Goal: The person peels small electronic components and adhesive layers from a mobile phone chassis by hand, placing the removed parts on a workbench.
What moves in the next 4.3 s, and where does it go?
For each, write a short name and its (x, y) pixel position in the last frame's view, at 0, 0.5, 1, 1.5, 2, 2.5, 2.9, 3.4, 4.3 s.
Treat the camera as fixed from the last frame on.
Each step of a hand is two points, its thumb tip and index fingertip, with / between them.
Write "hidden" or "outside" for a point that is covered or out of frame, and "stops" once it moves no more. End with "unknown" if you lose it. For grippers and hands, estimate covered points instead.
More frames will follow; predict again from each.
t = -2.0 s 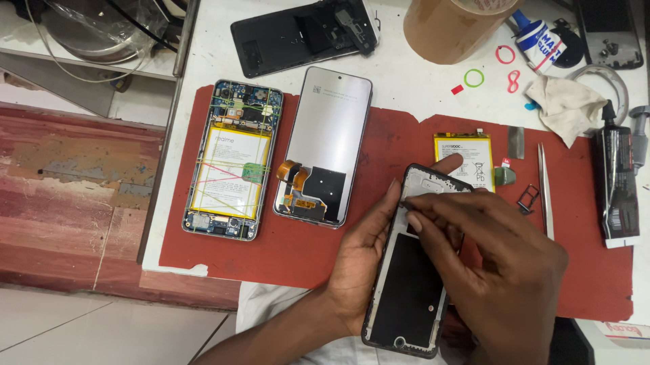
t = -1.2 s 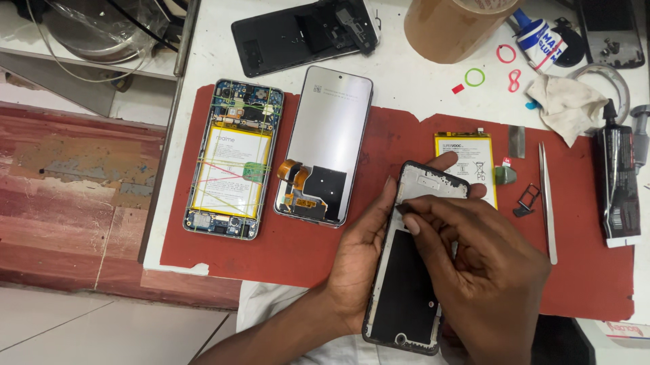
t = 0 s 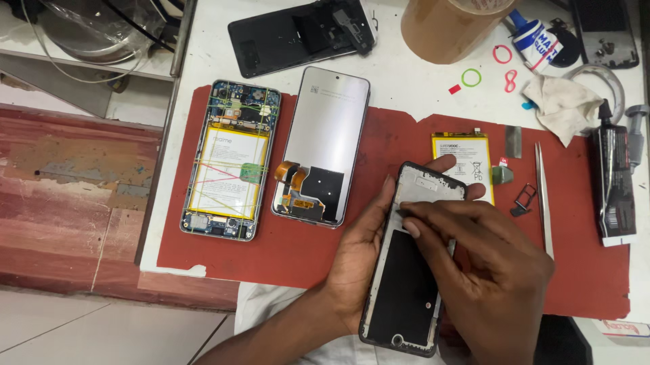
left hand: (385, 178)/(452, 174) (388, 179)/(451, 175) (382, 184)/(448, 177) (383, 176)/(448, 171) (388, 181)/(455, 191) (385, 179)/(454, 182) (384, 178)/(451, 178) (383, 185)/(448, 198) (386, 184)/(453, 195)
right hand: (417, 227)/(424, 203) (412, 223)/(420, 201) (412, 223)/(422, 203) (404, 228)/(408, 208) (412, 219)/(418, 199) (407, 220)/(413, 200) (406, 226)/(408, 207) (412, 216)/(417, 197) (407, 218)/(411, 199)

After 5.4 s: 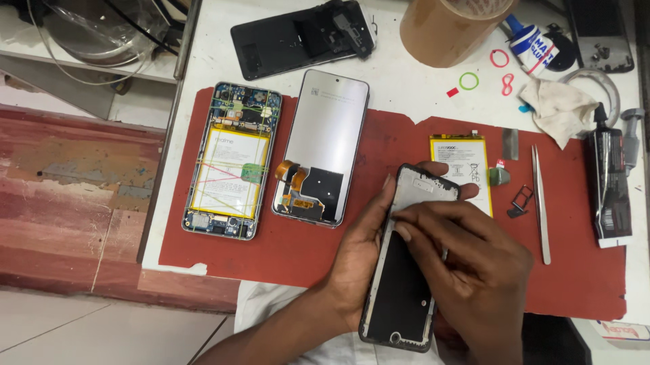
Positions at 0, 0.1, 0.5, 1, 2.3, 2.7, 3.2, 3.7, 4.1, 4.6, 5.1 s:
black and silver phone chassis: (409, 258) (408, 258) (412, 256) (410, 258) (417, 255) (418, 256) (424, 236) (423, 235) (414, 242) stops
small dark scraper blade: (394, 219) (395, 212) (400, 216) (393, 225) (403, 215) (415, 216) (454, 210) (417, 197) (405, 198) stops
left hand: (381, 174)/(450, 174) (383, 177)/(452, 179) (387, 179)/(444, 187) (382, 180)/(441, 180) (395, 174)/(458, 187) (386, 189)/(434, 192) (394, 177)/(441, 186) (389, 176)/(441, 190) (384, 181)/(429, 199) (383, 181)/(434, 195) (391, 176)/(447, 192)
right hand: (403, 229)/(407, 207) (404, 226)/(410, 205) (411, 228)/(412, 208) (401, 238)/(403, 218) (412, 227)/(418, 205) (425, 228)/(435, 204) (467, 221)/(478, 200) (426, 215)/(435, 192) (417, 213)/(426, 192) (410, 211)/(418, 191) (411, 214)/(418, 194)

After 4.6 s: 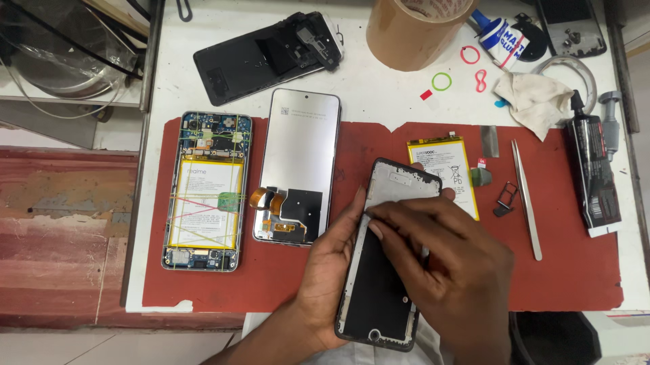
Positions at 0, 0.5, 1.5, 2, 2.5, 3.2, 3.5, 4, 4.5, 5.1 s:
small dark scraper blade: (369, 215) (372, 219) (367, 232) (365, 240) (372, 224) (364, 237) (375, 227) (366, 231) (371, 228) (367, 243)
left hand: (353, 197)/(404, 205) (359, 191)/(415, 201) (357, 196)/(415, 206) (360, 188)/(416, 204) (358, 196)/(413, 209) (354, 192)/(412, 208) (357, 195)/(418, 206) (354, 191)/(416, 208) (358, 192)/(415, 208) (355, 191)/(414, 203)
right hand: (378, 226)/(384, 205) (381, 228)/(384, 208) (378, 237)/(382, 221) (379, 245)/(381, 225) (383, 239)/(387, 216) (377, 246)/(378, 223) (383, 239)/(386, 220) (375, 241)/(376, 219) (381, 238)/(382, 219) (381, 247)/(380, 227)

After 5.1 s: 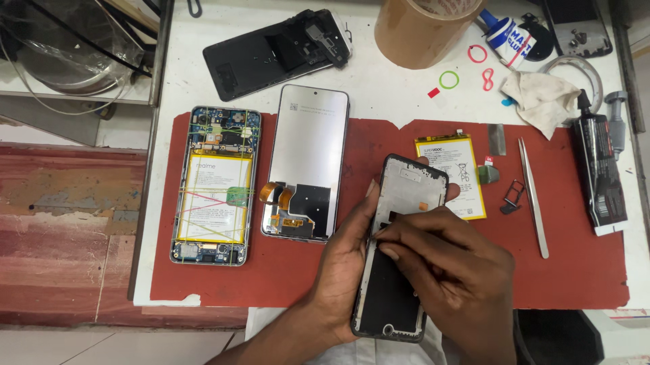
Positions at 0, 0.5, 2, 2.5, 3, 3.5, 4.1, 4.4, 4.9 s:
small dark scraper blade: (377, 239) (378, 223) (371, 245) (373, 242) (367, 259) (365, 261) (369, 260) (372, 239) (372, 239)
right hand: (390, 243)/(390, 224) (388, 234)/(389, 215) (382, 255)/(382, 232) (386, 251)/(391, 229) (379, 266)/(378, 247) (374, 267)/(376, 248) (379, 265)/(384, 246) (381, 255)/(387, 234) (381, 251)/(386, 234)

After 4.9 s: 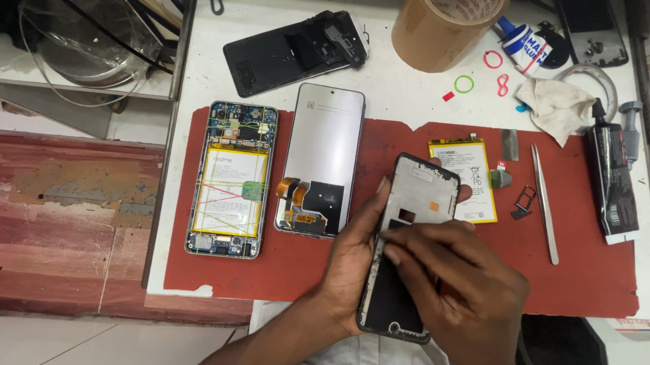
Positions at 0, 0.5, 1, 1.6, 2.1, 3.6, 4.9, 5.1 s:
small dark scraper blade: (384, 238) (385, 234) (371, 263) (384, 226) (409, 220) (395, 202) (383, 218) (380, 231)
left hand: (378, 184)/(441, 201) (378, 186)/(433, 197) (374, 183)/(442, 204) (374, 184)/(432, 200) (384, 187)/(431, 209) (374, 190)/(423, 201) (370, 198)/(431, 209) (369, 192)/(429, 205)
right hand: (392, 250)/(398, 233) (394, 244)/(399, 220) (388, 266)/(389, 248) (392, 238)/(396, 220) (419, 231)/(423, 203) (407, 213)/(415, 192) (391, 226)/(397, 209) (388, 235)/(395, 215)

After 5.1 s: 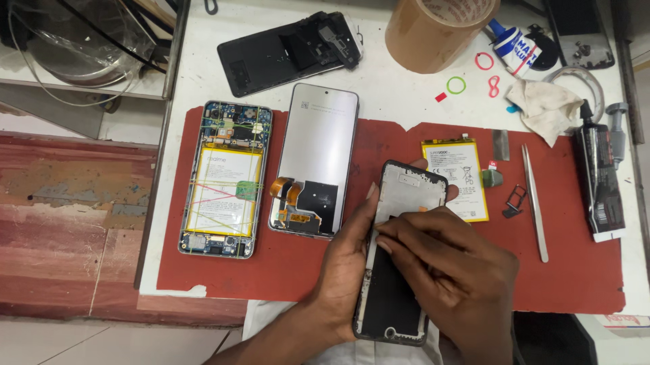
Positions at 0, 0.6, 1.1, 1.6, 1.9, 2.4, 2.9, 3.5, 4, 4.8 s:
small dark scraper blade: (378, 231) (371, 256) (385, 213) (370, 247) (387, 218) (391, 217) (399, 226) (386, 218) (380, 230) (382, 227)
left hand: (366, 193)/(426, 206) (367, 193)/(425, 212) (369, 190)/(419, 205) (371, 188)/(425, 210) (370, 193)/(421, 208) (368, 190)/(420, 208) (367, 201)/(413, 208) (370, 200)/(414, 203) (369, 196)/(426, 214) (370, 202)/(419, 217)
right hand: (386, 235)/(393, 215) (389, 261)/(388, 243) (397, 222)/(403, 205) (388, 243)/(390, 227) (400, 227)/(406, 207) (399, 232)/(404, 209) (413, 245)/(422, 215) (398, 232)/(405, 206) (392, 243)/(389, 222) (393, 239)/(391, 219)

